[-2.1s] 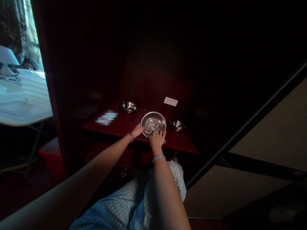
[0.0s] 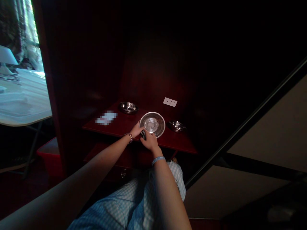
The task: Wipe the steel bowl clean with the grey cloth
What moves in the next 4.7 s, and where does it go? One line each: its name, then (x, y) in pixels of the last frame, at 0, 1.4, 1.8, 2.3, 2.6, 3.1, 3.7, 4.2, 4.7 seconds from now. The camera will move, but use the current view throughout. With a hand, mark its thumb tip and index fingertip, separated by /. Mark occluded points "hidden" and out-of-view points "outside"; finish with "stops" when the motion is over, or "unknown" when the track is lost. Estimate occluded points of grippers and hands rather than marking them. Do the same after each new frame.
right hand: (141, 138)/(144, 129) (143, 136)/(150, 132) (142, 137)/(148, 133) (141, 138)/(145, 132) stops

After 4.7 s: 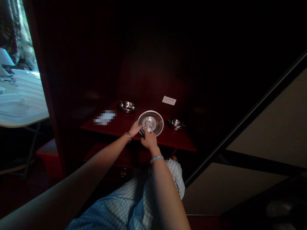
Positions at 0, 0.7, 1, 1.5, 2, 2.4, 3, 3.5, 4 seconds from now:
grey cloth: (143, 134) (151, 133) (153, 126) (148, 124) (149, 125) (147, 125) (145, 128) (146, 126) (148, 125)
right hand: (142, 137)/(144, 130) (152, 134)/(151, 132) (154, 128)/(152, 124) (151, 126)/(146, 121) (151, 131)/(149, 126) (147, 129)/(146, 125) (145, 130)/(142, 124) (146, 130)/(143, 124) (151, 128)/(149, 126)

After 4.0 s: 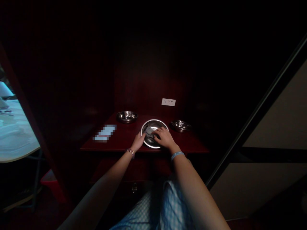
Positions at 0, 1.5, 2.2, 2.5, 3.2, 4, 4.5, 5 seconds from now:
right hand: (154, 136)/(152, 133) (151, 134)/(151, 129) (151, 133)/(156, 137) (151, 133)/(152, 132) (145, 143)/(148, 133) (146, 136)/(150, 128) stops

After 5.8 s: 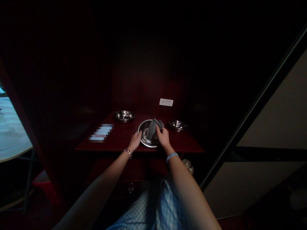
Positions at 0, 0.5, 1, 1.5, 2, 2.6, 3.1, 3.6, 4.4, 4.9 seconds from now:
grey cloth: (154, 127) (152, 132) (156, 131) (153, 131) (154, 131) (155, 131) (155, 131) (153, 134) stops
right hand: (157, 125)/(155, 126) (154, 136)/(149, 135) (150, 136)/(153, 137) (156, 138)/(153, 132) (157, 133)/(156, 131) (153, 135)/(154, 133) (155, 135)/(156, 134) (156, 133)/(156, 134) (154, 136)/(153, 134) (155, 137)/(153, 134)

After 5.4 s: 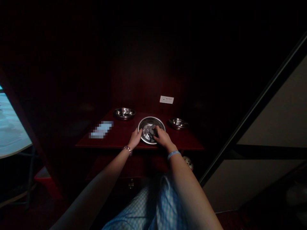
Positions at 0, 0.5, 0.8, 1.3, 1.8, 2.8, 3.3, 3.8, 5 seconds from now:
grey cloth: (153, 132) (153, 131) (155, 131) (154, 130) (153, 129) (153, 132) (153, 132) (153, 131) (159, 128)
right hand: (154, 136)/(153, 129) (154, 136)/(153, 133) (153, 134)/(153, 131) (155, 130)/(152, 127) (152, 133)/(151, 126) (151, 136)/(150, 129) (151, 138)/(151, 127) (155, 134)/(154, 126) (167, 126)/(167, 122)

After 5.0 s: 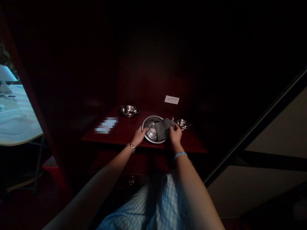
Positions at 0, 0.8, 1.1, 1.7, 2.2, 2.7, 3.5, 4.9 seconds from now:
right hand: (171, 126)/(171, 122) (173, 130)/(174, 124) (168, 130)/(169, 128) (160, 132)/(171, 124) (165, 130)/(171, 124) (159, 130)/(168, 121) (161, 131)/(169, 126) (165, 130)/(167, 130)

